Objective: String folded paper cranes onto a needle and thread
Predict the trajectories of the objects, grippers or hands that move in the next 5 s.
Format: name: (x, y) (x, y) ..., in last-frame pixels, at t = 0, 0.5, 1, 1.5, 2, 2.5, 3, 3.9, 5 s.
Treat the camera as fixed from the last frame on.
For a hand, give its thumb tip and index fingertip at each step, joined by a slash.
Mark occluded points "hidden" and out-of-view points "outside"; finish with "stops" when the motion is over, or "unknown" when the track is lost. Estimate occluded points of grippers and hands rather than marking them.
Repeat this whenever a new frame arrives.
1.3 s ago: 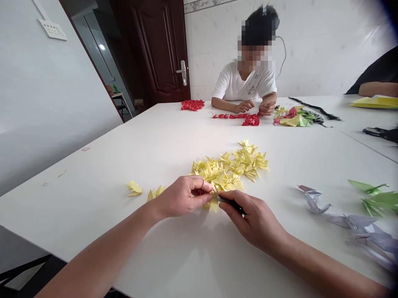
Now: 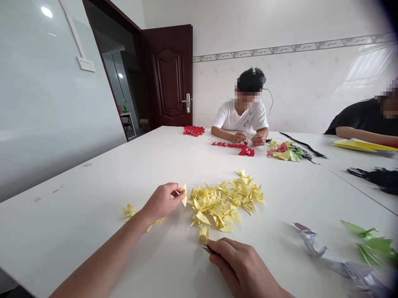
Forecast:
black thread snips: (210, 251) (219, 257) (221, 258) (238, 231) (244, 241) (244, 244) (243, 215) (238, 238) (227, 242)
yellow paper crane: (185, 195) (181, 204) (181, 204) (181, 204) (181, 204) (181, 204) (181, 204) (181, 204) hidden
yellow paper crane: (129, 209) (129, 209) (147, 196) (216, 231) (221, 231) (226, 231) (216, 227) (220, 229) (200, 200)
left hand: (186, 195)/(186, 196) (138, 202)/(141, 194) (146, 193)/(153, 182) (208, 231)/(231, 215) (217, 245)/(243, 237) (223, 242)/(224, 240) (208, 224)/(214, 230) (213, 228)/(220, 224) (198, 205)/(200, 197)
right hand: (215, 253)/(207, 253) (215, 259)/(206, 250) (215, 260)/(207, 250) (222, 226)/(223, 239) (226, 221)/(236, 242) (230, 222)/(229, 234) (244, 215)/(234, 211) (227, 233)/(223, 229) (217, 240)/(214, 234)

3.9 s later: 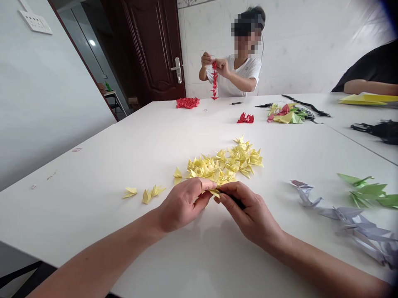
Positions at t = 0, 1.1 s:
black thread snips: (234, 199) (223, 205)
yellow paper crane: (215, 193) (193, 169)
left hand: (208, 194)/(215, 189) (192, 175)/(194, 167)
right hand: (222, 196)/(219, 193) (213, 204)/(211, 199)

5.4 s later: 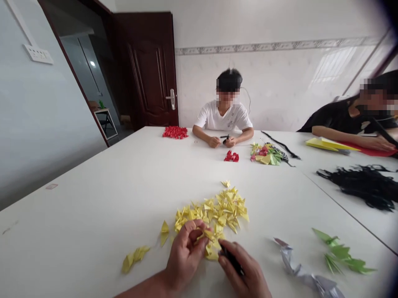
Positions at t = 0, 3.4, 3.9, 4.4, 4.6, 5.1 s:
black thread snips: (230, 258) hidden hidden hidden (221, 258) (225, 266)

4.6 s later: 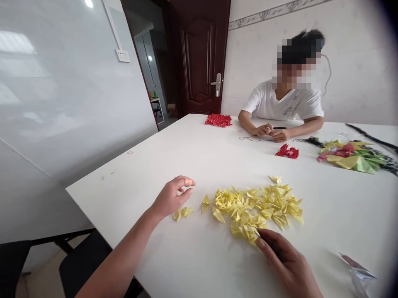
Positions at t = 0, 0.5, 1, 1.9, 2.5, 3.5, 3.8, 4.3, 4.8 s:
black thread snips: (261, 238) (266, 244) (268, 233) (273, 242) (273, 243) (276, 245) (269, 244) (268, 243) (268, 241)
yellow paper crane: (177, 215) (179, 213) (231, 212) (245, 227) (248, 228) (247, 226) (248, 234) hidden hidden
yellow paper crane: (186, 212) (186, 212) (186, 212) (186, 212) (186, 212) (186, 212) (186, 212) (191, 209) (197, 206)
left hand: (191, 190)/(196, 187) (186, 214)/(190, 211) (249, 220)/(249, 200) (254, 230)/(256, 208) (255, 231)/(258, 208) (252, 229)/(254, 204) (249, 223)/(258, 210) (210, 200)/(215, 194) (202, 210)/(204, 199)
right hand: (257, 242)/(256, 233) (256, 241)/(253, 234) (266, 236)/(259, 228) (263, 240)/(257, 231) (261, 240)/(257, 231) (260, 240)/(254, 231) (258, 239)/(253, 231) (258, 243)/(255, 233) (260, 240)/(255, 232)

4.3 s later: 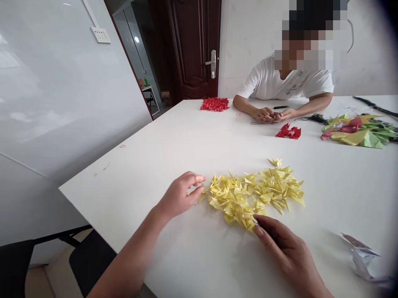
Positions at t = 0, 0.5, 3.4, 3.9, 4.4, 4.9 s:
yellow paper crane: (191, 199) (195, 195) (250, 213) (248, 212) (247, 205) (251, 206)
left hand: (204, 190)/(209, 184) (196, 201)/(198, 189) (244, 215)/(257, 212) (249, 223)/(255, 215) (244, 210)/(252, 198) (245, 211)/(250, 194)

